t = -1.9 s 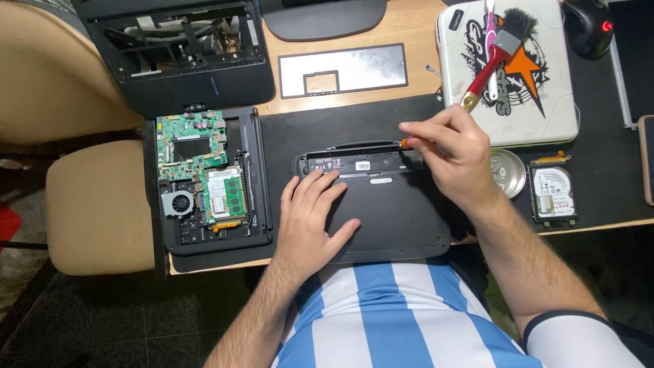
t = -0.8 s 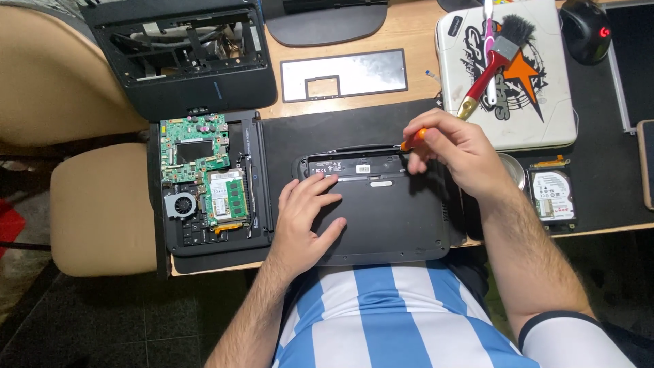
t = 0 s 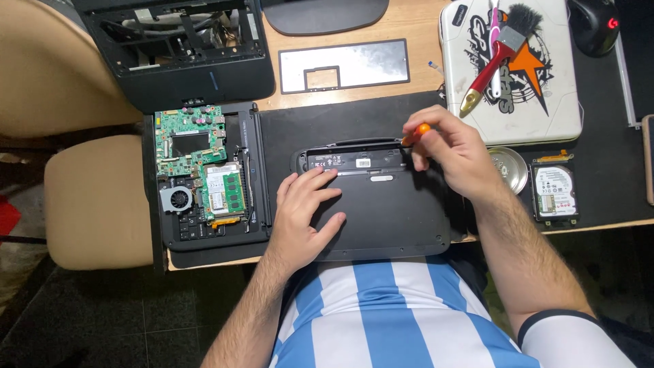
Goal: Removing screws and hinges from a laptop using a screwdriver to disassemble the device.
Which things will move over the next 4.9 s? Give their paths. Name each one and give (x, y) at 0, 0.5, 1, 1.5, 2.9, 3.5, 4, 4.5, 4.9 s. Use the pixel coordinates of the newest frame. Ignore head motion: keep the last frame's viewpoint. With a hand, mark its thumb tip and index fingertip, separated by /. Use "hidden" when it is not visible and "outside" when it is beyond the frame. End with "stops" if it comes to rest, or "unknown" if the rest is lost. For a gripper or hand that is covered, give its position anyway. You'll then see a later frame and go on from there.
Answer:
orange-handled screwdriver: (415, 135) (414, 136) (421, 133) (531, 149) (405, 140) (400, 144) stops
right hand: (423, 130)/(410, 127) (422, 137)/(407, 112) (425, 137)/(412, 118) (524, 140)/(544, 136) (392, 151)/(410, 111) (393, 155)/(398, 121) (393, 147)/(384, 126) (392, 147)/(385, 137) (398, 139)/(397, 134)

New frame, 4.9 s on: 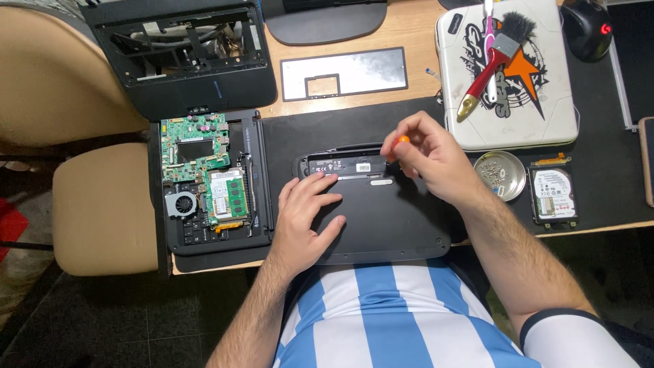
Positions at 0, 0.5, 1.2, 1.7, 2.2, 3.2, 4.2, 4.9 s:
orange-handled screwdriver: (398, 147) (396, 146) (396, 144) (458, 148) (534, 162) (340, 134) (338, 145) (331, 153)
left hand: (345, 216)/(342, 197) (344, 215)/(342, 197) (345, 215)/(342, 197) (346, 216)/(343, 198) (345, 216)/(343, 198) (333, 208)/(325, 198) stops
right hand: (397, 142)/(395, 138) (404, 135)/(387, 139) (395, 140)/(389, 133) (487, 135)/(476, 123) (528, 159)/(526, 164) (333, 143)/(331, 116) (336, 151)/(334, 134) (324, 152)/(305, 144)

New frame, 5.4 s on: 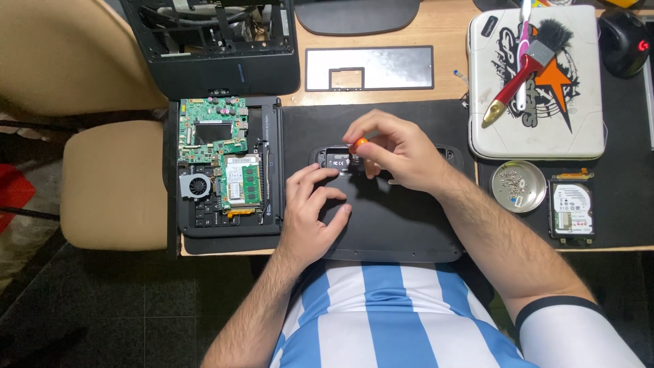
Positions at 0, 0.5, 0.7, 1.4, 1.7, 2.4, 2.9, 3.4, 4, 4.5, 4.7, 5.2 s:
orange-handled screwdriver: (358, 146) (361, 141) (366, 144) (356, 151) (359, 148) (366, 139) (482, 162) (564, 176) (422, 141) (403, 145) (399, 146) (391, 148)
right hand: (356, 147)/(351, 142) (365, 138)/(350, 141) (360, 147)/(359, 134) (359, 150)/(345, 142) (369, 134)/(346, 147) (360, 143)/(353, 133) (465, 165)/(485, 150) (550, 175)/(556, 177) (412, 148)/(428, 108) (395, 146)/(401, 125) (393, 146)/(396, 127) (388, 149)/(371, 130)

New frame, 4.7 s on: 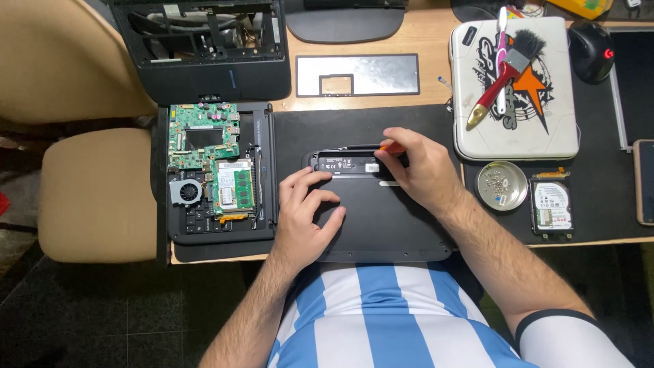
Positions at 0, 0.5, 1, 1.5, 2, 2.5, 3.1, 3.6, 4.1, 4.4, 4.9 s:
right hand: (383, 149)/(386, 131) (378, 152)/(362, 133) (399, 140)/(379, 127) (402, 142)/(379, 137) (405, 143)/(380, 140) (396, 156)/(387, 144) (387, 157)/(381, 147) (388, 155)/(385, 142) (386, 153)/(380, 142) (399, 151)/(377, 138) (400, 149)/(375, 139)

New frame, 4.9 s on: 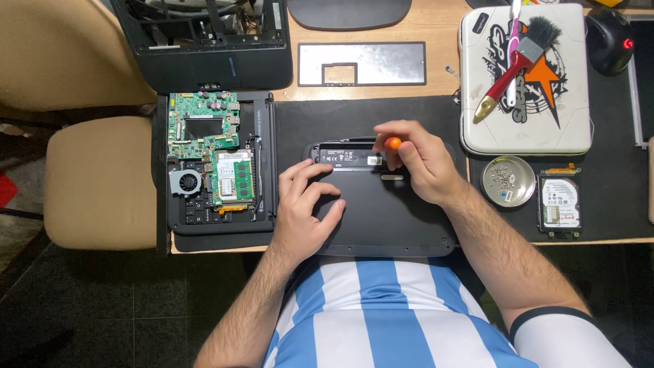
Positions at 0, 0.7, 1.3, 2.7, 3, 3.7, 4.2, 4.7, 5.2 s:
orange-handled screwdriver: (390, 144) (399, 142) (405, 142) (547, 180) (479, 178) (331, 136) (327, 140) stops
left hand: (343, 199)/(338, 193) (344, 199)/(338, 193) (343, 199)/(338, 193) (337, 197)/(328, 179) (344, 188)/(308, 150) (338, 190)/(323, 172) stops
right hand: (403, 142)/(378, 131) (389, 146)/(381, 133) (397, 143)/(390, 134) (527, 173)/(518, 178) (456, 177)/(452, 172) (329, 144)/(327, 118) (323, 147)/(321, 129) (326, 133)/(304, 130) (326, 127)/(308, 138)

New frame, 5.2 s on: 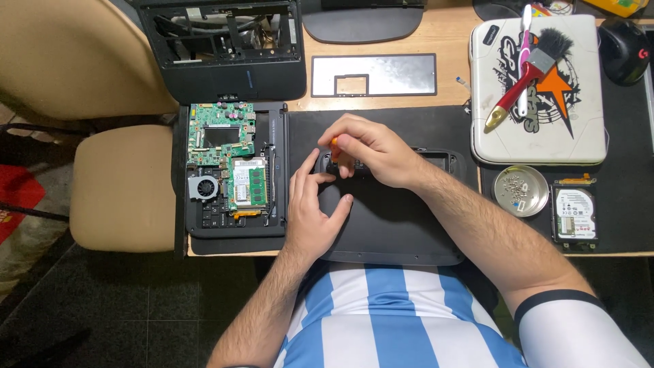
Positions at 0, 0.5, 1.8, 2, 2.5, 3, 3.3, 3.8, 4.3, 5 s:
orange-handled screwdriver: (335, 149) (336, 148) (339, 150) (333, 148) (344, 136) (389, 142) (528, 164) (585, 172) (507, 183) (530, 199)
left hand: (348, 196)/(334, 179) (349, 196)/(334, 180) (348, 197)/(334, 180) (348, 196)/(334, 180) (348, 196)/(334, 180) (348, 197)/(335, 181) (348, 197)/(336, 182) (346, 197)/(335, 182) (354, 195)/(327, 170) (352, 210)/(313, 190)
right hand: (338, 135)/(321, 146) (339, 135)/(321, 138) (327, 161)/(329, 142) (335, 141)/(316, 144) (335, 140)/(328, 130) (387, 139)/(382, 130) (504, 168)/(497, 165) (569, 169)/(579, 173) (499, 189)/(485, 194) (533, 206)/(505, 197)

